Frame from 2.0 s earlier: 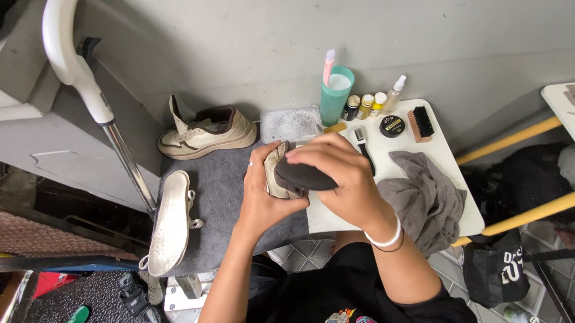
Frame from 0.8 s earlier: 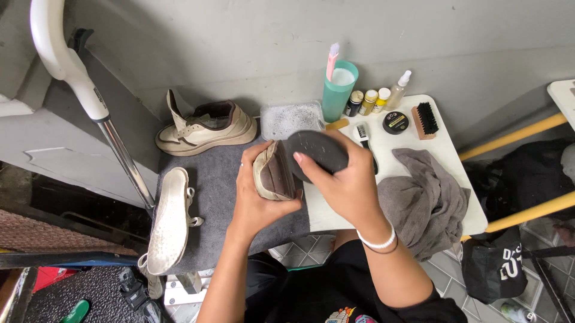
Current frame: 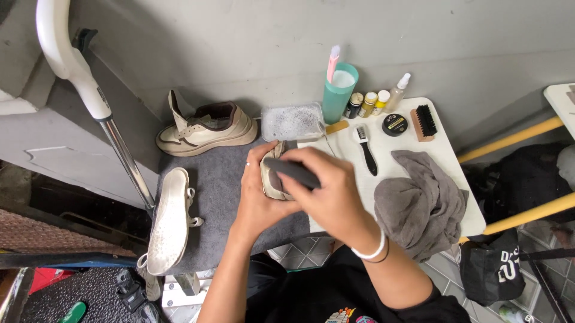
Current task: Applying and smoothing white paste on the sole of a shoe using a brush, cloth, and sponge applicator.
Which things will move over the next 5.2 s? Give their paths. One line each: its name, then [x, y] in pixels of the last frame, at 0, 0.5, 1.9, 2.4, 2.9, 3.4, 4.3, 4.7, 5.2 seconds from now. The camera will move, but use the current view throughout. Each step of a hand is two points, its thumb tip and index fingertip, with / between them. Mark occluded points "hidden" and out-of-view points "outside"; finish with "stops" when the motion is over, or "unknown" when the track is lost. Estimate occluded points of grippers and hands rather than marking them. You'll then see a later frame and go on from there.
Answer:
beige sneaker with brown ridged sole: [276, 174] [279, 165] [282, 165] [282, 166] [284, 166] [283, 164] [283, 162] [283, 164] [286, 170]
round black sponge: [293, 173] [291, 185] [303, 184] [302, 180] [303, 176] [304, 181] [307, 179] [311, 176] [315, 165]
left hand: [307, 197]/[274, 146] [308, 191]/[276, 146] [315, 190]/[281, 144] [312, 189]/[282, 145] [315, 190]/[285, 146] [314, 185]/[283, 141] [313, 183]/[281, 140] [316, 187]/[280, 141] [317, 194]/[283, 146]
right hand: [286, 170]/[282, 158] [287, 182]/[282, 171] [292, 177]/[289, 171] [292, 173]/[290, 169] [294, 168]/[292, 167] [294, 172]/[290, 171] [294, 170]/[293, 169] [298, 170]/[296, 168] [299, 167]/[300, 160]

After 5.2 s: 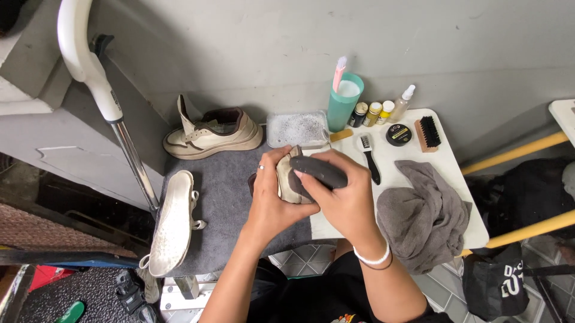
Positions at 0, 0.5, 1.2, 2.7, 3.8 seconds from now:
beige sneaker with brown ridged sole: [289, 177] [278, 175] [268, 179] [268, 183] [264, 191]
round black sponge: [318, 173] [328, 184] [301, 190] [340, 188] [409, 132]
left hand: [319, 202]/[287, 153] [306, 201]/[272, 153] [299, 205]/[265, 157] [291, 208]/[260, 158] [288, 215]/[249, 165]
right hand: [302, 174]/[304, 168] [309, 185]/[311, 178] [284, 189]/[283, 183] [325, 191]/[328, 181] [412, 135]/[432, 129]

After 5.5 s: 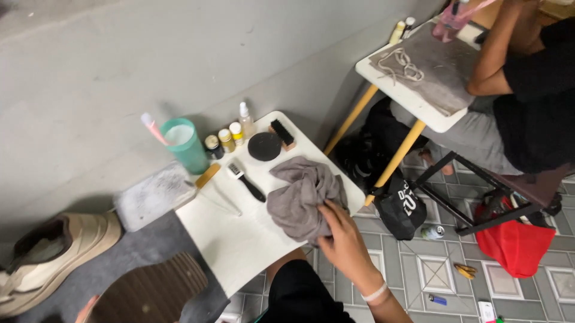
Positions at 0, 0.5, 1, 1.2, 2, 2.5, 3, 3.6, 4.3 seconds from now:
beige sneaker with brown ridged sole: hidden hidden [145, 292] [148, 289] [135, 272] [128, 288] [132, 275] [137, 274] [130, 282]
clear toothbrush: [220, 199] [220, 199] [220, 199] [220, 199] [220, 199] [196, 182] [193, 178] [198, 182] [187, 190]
right hand: [321, 235]/[320, 205] [302, 298]/[319, 274] [307, 284]/[316, 278] [318, 279]/[324, 284] [215, 207]/[213, 189] [210, 192]/[206, 188] [201, 182]/[200, 186] [201, 189]/[192, 185] [194, 198]/[181, 194]

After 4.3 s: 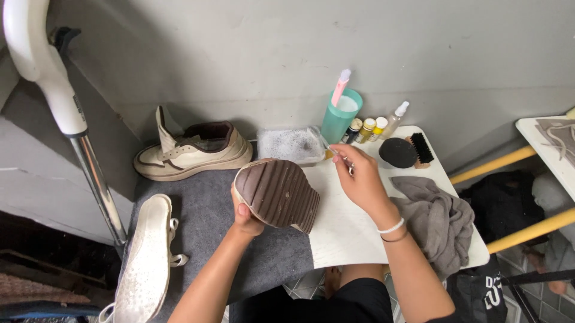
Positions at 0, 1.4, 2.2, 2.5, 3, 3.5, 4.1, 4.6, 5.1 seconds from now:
clear toothbrush: [329, 147] [292, 179] [290, 185] [291, 179] [288, 184] [287, 195] [289, 197] [289, 190] [294, 182]
left hand: [241, 207]/[270, 163] [249, 209]/[273, 172] [249, 209]/[274, 168] [250, 208]/[275, 174] [248, 209]/[276, 187] [247, 208]/[276, 171] [247, 206]/[274, 169] [248, 208]/[276, 177] [249, 211]/[278, 178]
right hand: [338, 156]/[330, 146] [310, 191]/[292, 174] [308, 195]/[289, 181] [309, 190]/[292, 175] [303, 196]/[287, 181] [305, 203]/[285, 191] [308, 206]/[287, 193] [307, 202]/[288, 187] [312, 197]/[297, 182]

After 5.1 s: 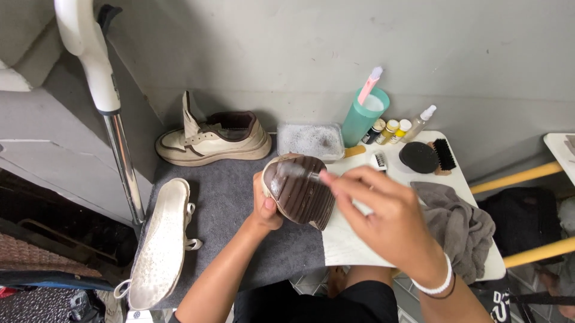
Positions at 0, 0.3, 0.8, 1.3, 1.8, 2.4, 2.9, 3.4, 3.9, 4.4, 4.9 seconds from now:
beige sneaker with brown ridged sole: [298, 190] [298, 190] [298, 190] [297, 191] [299, 190] [299, 192] [301, 192] [303, 192] [302, 194] [302, 193] [306, 200]
clear toothbrush: [314, 176] [314, 177] [309, 193] [309, 188] [318, 174] [317, 175] [324, 170] [327, 169] [327, 171] [332, 166] [333, 174]
left hand: [271, 201]/[300, 171] [272, 204]/[303, 163] [273, 202]/[301, 163] [273, 204]/[299, 161] [273, 202]/[299, 162] [273, 204]/[302, 165] [275, 206]/[300, 166] [276, 209]/[301, 167] [276, 209]/[300, 166] [274, 210]/[299, 163] [280, 222]/[306, 171]
right hand: [336, 192]/[323, 175] [332, 193]/[321, 179] [334, 202]/[314, 187] [331, 199]/[315, 184] [337, 194]/[323, 178] [343, 185]/[326, 173] [345, 186]/[331, 169] [350, 184]/[334, 169] [349, 185]/[335, 169] [353, 180]/[338, 164] [358, 184]/[339, 177]

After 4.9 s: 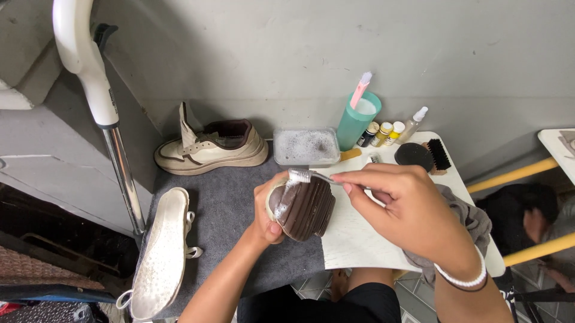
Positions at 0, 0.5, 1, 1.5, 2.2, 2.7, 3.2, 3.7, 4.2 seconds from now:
beige sneaker with brown ridged sole: [301, 205] [298, 204] [298, 202] [297, 198] [293, 196] [291, 195] [294, 193] stops
clear toothbrush: [325, 179] [316, 203] [318, 190] [317, 192] [309, 192] [307, 201] [313, 175] [310, 213] [304, 209]
left hand: [275, 227]/[301, 176] [275, 224]/[303, 173] [274, 220]/[301, 170] [274, 216]/[298, 171] stops
right hand: [350, 187]/[331, 181] [342, 212]/[324, 201] [341, 199]/[329, 186] [339, 204]/[324, 189] [334, 198]/[318, 186] [334, 203]/[315, 196] [337, 183]/[323, 171] [338, 214]/[325, 206] [332, 213]/[317, 202]

